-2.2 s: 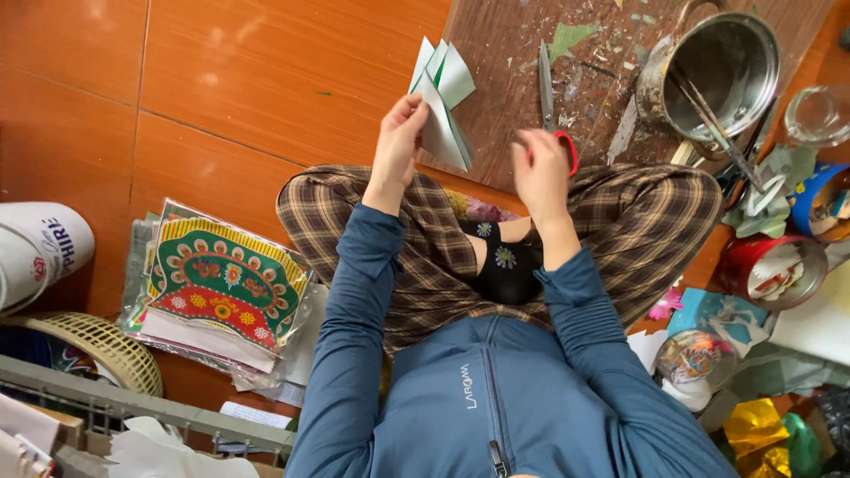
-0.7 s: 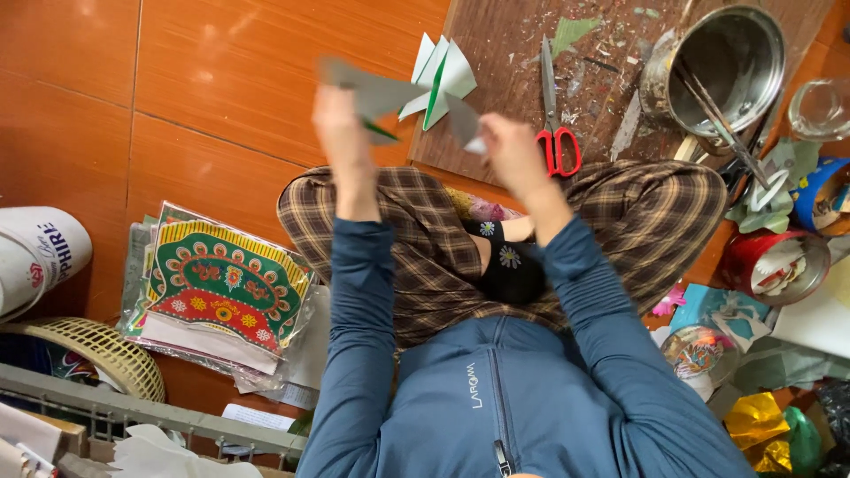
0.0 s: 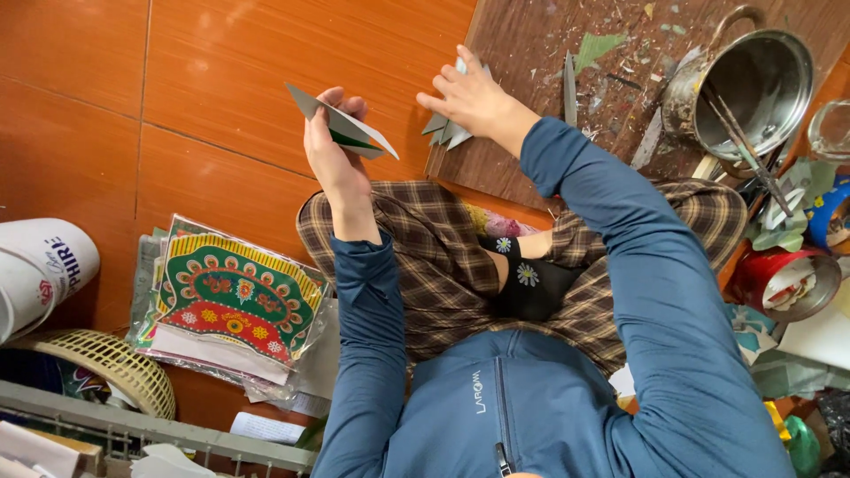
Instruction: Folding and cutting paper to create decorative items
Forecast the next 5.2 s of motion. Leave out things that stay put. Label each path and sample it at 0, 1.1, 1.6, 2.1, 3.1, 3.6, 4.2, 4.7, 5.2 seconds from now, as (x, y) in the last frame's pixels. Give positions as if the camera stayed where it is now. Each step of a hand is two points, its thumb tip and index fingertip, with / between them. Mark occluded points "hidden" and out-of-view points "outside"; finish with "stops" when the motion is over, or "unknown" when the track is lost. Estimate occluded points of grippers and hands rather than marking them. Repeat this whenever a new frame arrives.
green folded paper piece: (345, 126) (352, 102) (376, 71) (427, 93) (515, 152) (534, 177) (540, 185) (527, 249) (536, 199)
bunch of pale paper offcuts: (452, 122) (763, 266) (738, 348) (736, 375) (731, 456) stops
left hand: (317, 110)/(338, 92) (340, 89)/(360, 71) (367, 63)/(369, 48) (435, 93)/(398, 63) (498, 133)/(506, 137) (505, 141)/(506, 134) (555, 178)/(549, 169) (541, 213)/(548, 171) (534, 214)/(522, 191)
right hand: (459, 107)/(422, 95) (690, 235)/(707, 227) (730, 347)/(728, 341) (677, 379)/(681, 381) (503, 178)/(532, 157) (550, 282)/(545, 279) (552, 183)/(560, 167) (561, 217)/(561, 214) (569, 200)/(577, 184)

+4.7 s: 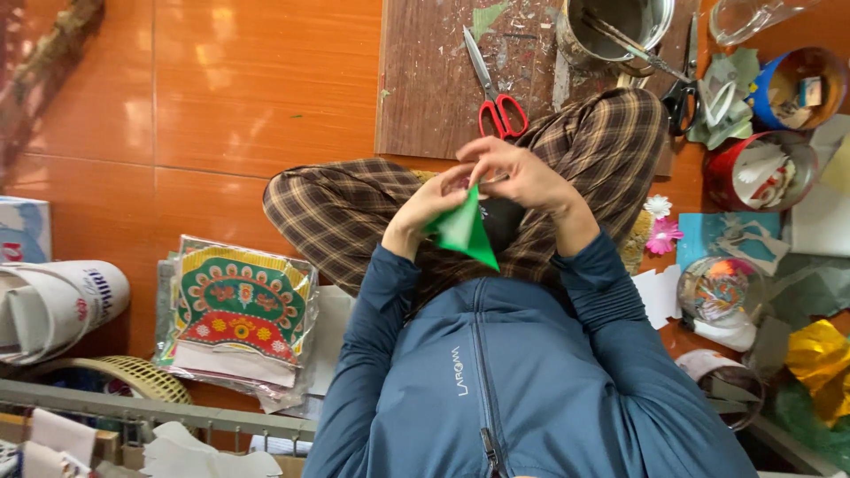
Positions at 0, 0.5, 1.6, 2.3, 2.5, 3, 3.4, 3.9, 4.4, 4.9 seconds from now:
green folded paper piece: (466, 230) (443, 176) (445, 183) (439, 184) (440, 184) (441, 186) (440, 189) (449, 228) (448, 231) (445, 234)
left hand: (471, 196)/(477, 163) (443, 188)/(430, 172) (443, 192)/(437, 188) (440, 192)/(433, 189) (440, 192)/(433, 188) (444, 194)/(439, 192) (441, 193)/(436, 192) (424, 224)/(432, 221) (417, 230)/(434, 227) (451, 214)/(458, 205)
right hand: (479, 190)/(472, 184) (474, 170)/(476, 154) (479, 164)/(480, 167) (475, 166)/(482, 147) (479, 165)/(486, 143) (479, 167)/(482, 163) (479, 168)/(483, 165) (488, 193)/(489, 192) (485, 198)/(483, 203) (481, 201)/(470, 211)

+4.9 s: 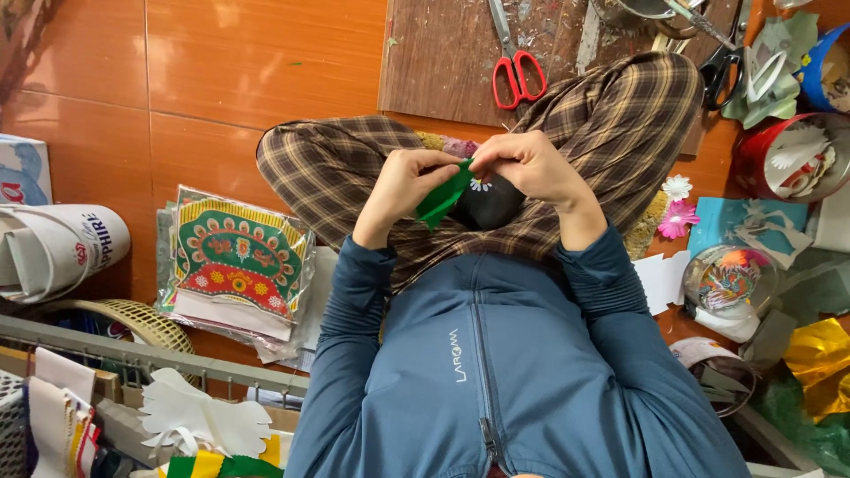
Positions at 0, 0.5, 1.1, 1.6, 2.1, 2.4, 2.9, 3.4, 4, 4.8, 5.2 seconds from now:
green folded paper piece: (445, 194) (453, 177) (452, 179) (441, 180) (459, 156) (432, 142) (439, 185) (465, 174) (478, 161) (488, 162) (472, 181)
left hand: (453, 172)/(461, 163) (453, 150)/(457, 140) (448, 148)/(451, 142) (443, 153)/(445, 145) (429, 163)/(432, 155) (436, 154)/(435, 149) (424, 217)/(441, 178) (467, 184)/(470, 198) (476, 173)/(481, 192) (482, 179)/(490, 199) (479, 167)/(479, 157)
right hand: (486, 160)/(474, 170) (456, 145)/(459, 130) (462, 123)/(457, 127) (447, 138)/(450, 140) (481, 110)/(488, 115) (464, 136)/(467, 129) (490, 164)/(474, 163) (481, 164)/(469, 133) (484, 142)/(479, 142) (532, 96)/(526, 103) (474, 151)/(479, 159)

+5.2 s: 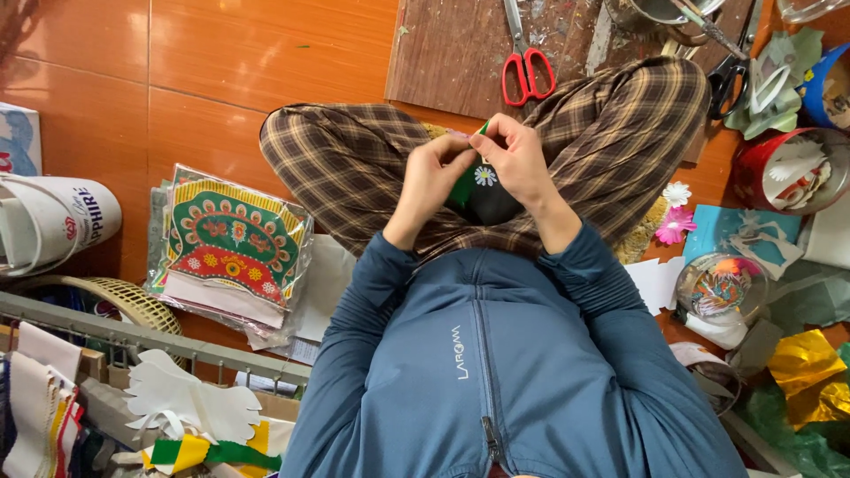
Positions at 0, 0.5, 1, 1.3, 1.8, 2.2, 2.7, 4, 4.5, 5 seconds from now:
green folded paper piece: (467, 170) (485, 153) (483, 154) (478, 150) (437, 97) (437, 106) (431, 100) (470, 152) (459, 130) (461, 139)
left hand: (476, 156)/(476, 146) (465, 184)/(464, 183) (468, 162)/(469, 155) (465, 154)/(466, 141) (427, 109)/(437, 101) (422, 115)/(428, 110) (410, 111)/(413, 107) (458, 157)/(463, 152) (453, 145)/(456, 132) (434, 145)/(442, 140)
right hand: (472, 139)/(477, 148) (508, 106)/(506, 116) (497, 103)/(500, 114) (491, 103)/(494, 114) (449, 143)/(454, 138) (446, 149)/(438, 119) (457, 131)/(472, 142) (480, 93)/(482, 110) (470, 133)/(473, 116) (484, 116)/(479, 116)

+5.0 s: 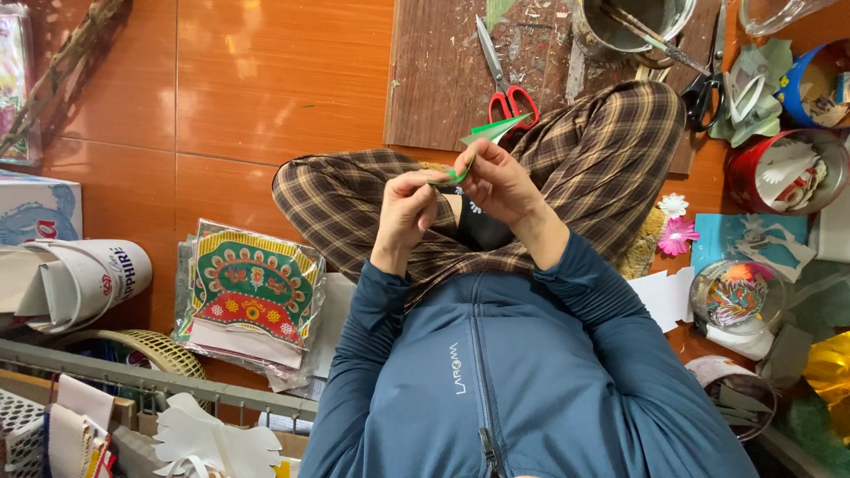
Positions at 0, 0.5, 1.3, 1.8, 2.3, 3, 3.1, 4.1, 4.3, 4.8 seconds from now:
green folded paper piece: (454, 177) (441, 173) (446, 121) (437, 112) (440, 113) (442, 107) (444, 106) (448, 110) (445, 114) (447, 106)
bunch of pale paper offcuts: (738, 402) (738, 402) (738, 402) (738, 402) (738, 402) (738, 402) (738, 402) (738, 402) (738, 402) (698, 377)
white notched paper card: (663, 296) (663, 296) (663, 296) (663, 296) (663, 296) (671, 305) (676, 304) (661, 346) stops
left hand: (430, 184)/(437, 180) (445, 176)/(441, 161) (425, 163)/(429, 165) (421, 139)/(429, 142) (426, 137)/(426, 139) (429, 131)/(430, 134) stops
right hand: (473, 154)/(469, 155) (450, 189)/(451, 181) (440, 164)/(447, 140) (551, 158)/(558, 147) (568, 276)/(572, 270) (588, 250)/(594, 245) (588, 250)/(595, 245) (689, 310)/(680, 309) (706, 355)/(704, 357) (689, 344)/(705, 361)

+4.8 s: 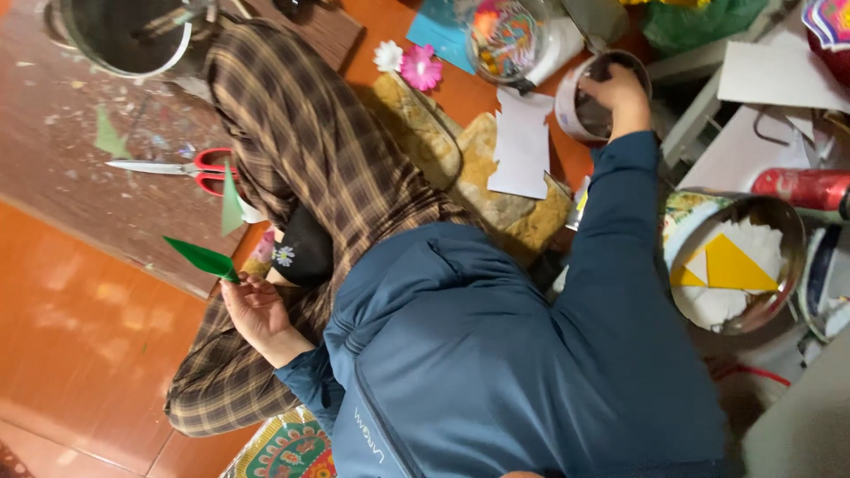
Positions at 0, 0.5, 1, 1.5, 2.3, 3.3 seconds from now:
bunch of pale paper offcuts: (600, 106) (594, 103) hidden hidden hidden (568, 122)
right hand: (582, 82)/(612, 68) (608, 68)/(613, 92) (605, 107)/(612, 96) (615, 100)/(619, 98) (600, 81)/(613, 87) (455, 379)/(443, 369)

